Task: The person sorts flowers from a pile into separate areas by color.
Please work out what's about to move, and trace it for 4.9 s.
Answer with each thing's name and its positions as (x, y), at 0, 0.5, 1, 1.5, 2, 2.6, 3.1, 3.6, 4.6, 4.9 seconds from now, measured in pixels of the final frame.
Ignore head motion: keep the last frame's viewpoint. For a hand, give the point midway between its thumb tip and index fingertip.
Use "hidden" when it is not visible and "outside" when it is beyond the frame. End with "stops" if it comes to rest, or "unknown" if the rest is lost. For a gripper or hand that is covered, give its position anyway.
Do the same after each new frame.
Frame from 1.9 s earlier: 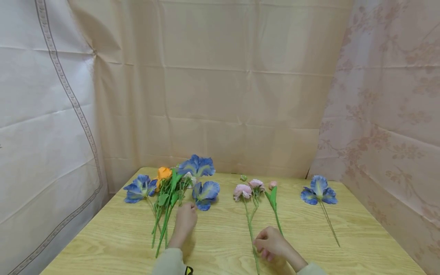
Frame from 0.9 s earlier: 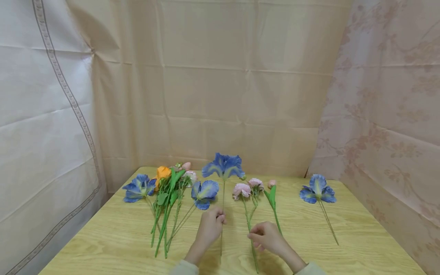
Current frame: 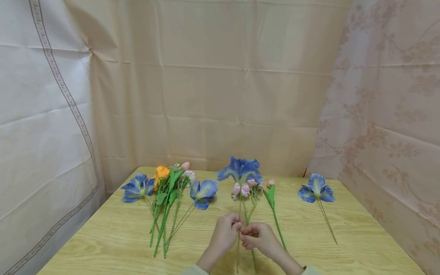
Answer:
blue iris flower: (241, 176) (243, 176) (246, 174) (251, 173) (260, 173) (277, 173) (298, 172) (304, 176) (300, 194) (300, 194)
left hand: (242, 224) (247, 223) (248, 225) (248, 226) (248, 227) (247, 228) (246, 230) (246, 231) (248, 236) (248, 238)
right hand: (241, 236) (244, 237) (248, 236) (256, 232) (265, 229) (281, 227) (302, 223) (311, 222) (314, 231) (310, 230)

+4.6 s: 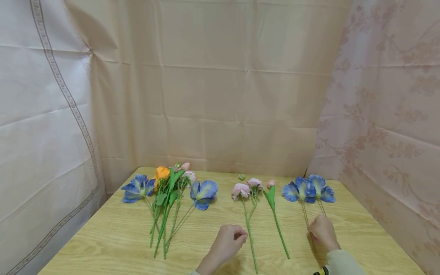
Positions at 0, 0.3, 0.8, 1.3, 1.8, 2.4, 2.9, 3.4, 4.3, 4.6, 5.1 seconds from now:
pink tulip: (168, 196) (168, 196) (168, 196) (168, 196) (168, 196) (168, 196) (168, 196) (169, 195) (178, 188) (181, 186) (195, 179)
left hand: (248, 237) (248, 239) (246, 237) (232, 223) (202, 209) (181, 209) (174, 215) (167, 218) (167, 217) (171, 217) (185, 219)
right hand: (315, 231) (310, 230) (303, 227) (294, 226) (292, 227) (292, 229) (291, 230) (290, 231) (290, 233) (288, 234) (286, 234)

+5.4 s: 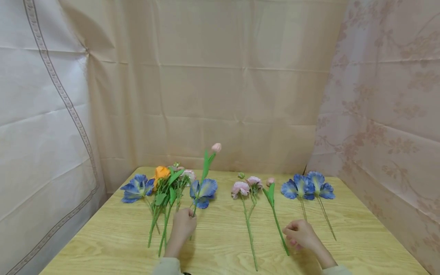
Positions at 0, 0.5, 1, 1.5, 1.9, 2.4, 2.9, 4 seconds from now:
pink tulip: (204, 175) (223, 179) (247, 185) (269, 200) (267, 199) (266, 196) (269, 199) (275, 201)
left hand: (196, 219) (212, 226) (229, 237) (245, 249) (248, 255) (248, 250) (246, 252) (245, 257)
right hand: (284, 232) (270, 234) (260, 228) (255, 221) (252, 223) (260, 220) (278, 212) (280, 218)

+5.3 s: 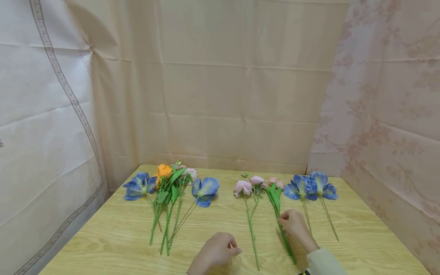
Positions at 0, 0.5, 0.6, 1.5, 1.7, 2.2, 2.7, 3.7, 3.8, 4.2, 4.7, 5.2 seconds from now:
pink peony stem with bud: (184, 183) (184, 183) (184, 183) (184, 183) (184, 183) (183, 176) (186, 164) (193, 153) (196, 152) (209, 150) (209, 148) (182, 145)
pink tulip: (174, 186) (174, 186) (174, 186) (174, 186) (174, 186) (172, 178) (175, 171) (178, 161) (179, 160) (193, 160) (193, 160) (175, 161)
left hand: (239, 252) (207, 219) (197, 214) (178, 218) (177, 219) (177, 215) (178, 213) (196, 208) (200, 209) (214, 213) (217, 213) (210, 204)
right hand: (280, 221) (279, 222) (279, 222) (277, 224) (277, 224) (276, 225) (275, 225) (268, 225) (265, 225) (249, 228) (242, 233) (240, 236)

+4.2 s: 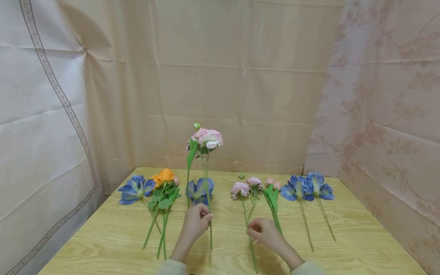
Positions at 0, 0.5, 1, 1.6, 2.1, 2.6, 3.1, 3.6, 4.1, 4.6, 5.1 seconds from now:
pink peony stem with bud: (206, 152) (206, 150) (179, 147) (188, 147) (217, 155) (233, 163) (238, 169) (244, 186) stops
pink tulip: (190, 163) (189, 163) (172, 163) (141, 217) stops
left hand: (211, 215) (214, 216) (207, 207) (205, 210) (233, 225) (243, 232) (246, 237) (245, 241) (244, 243) (219, 220) (184, 219)
right hand: (247, 230) (239, 236) (238, 238) (236, 241) (231, 233) (236, 239) (244, 245) (249, 246) (252, 244) (251, 241) (251, 240)

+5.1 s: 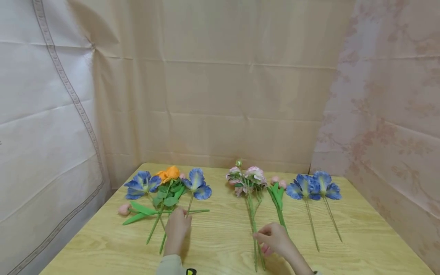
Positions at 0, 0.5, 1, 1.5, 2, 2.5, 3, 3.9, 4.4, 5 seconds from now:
blue iris flower: (195, 188) (196, 188) (195, 188) (201, 168) (241, 168) (261, 176) (268, 172) (317, 169) (319, 180) (322, 184)
left hand: (189, 215) (186, 224) (186, 226) (198, 219) (230, 226) (249, 239) (249, 240) (243, 244) (244, 246) (244, 249)
right hand: (255, 237) (256, 235) (255, 236) (255, 235) (250, 221) (247, 221) (262, 217) (318, 209) (327, 215) (328, 223)

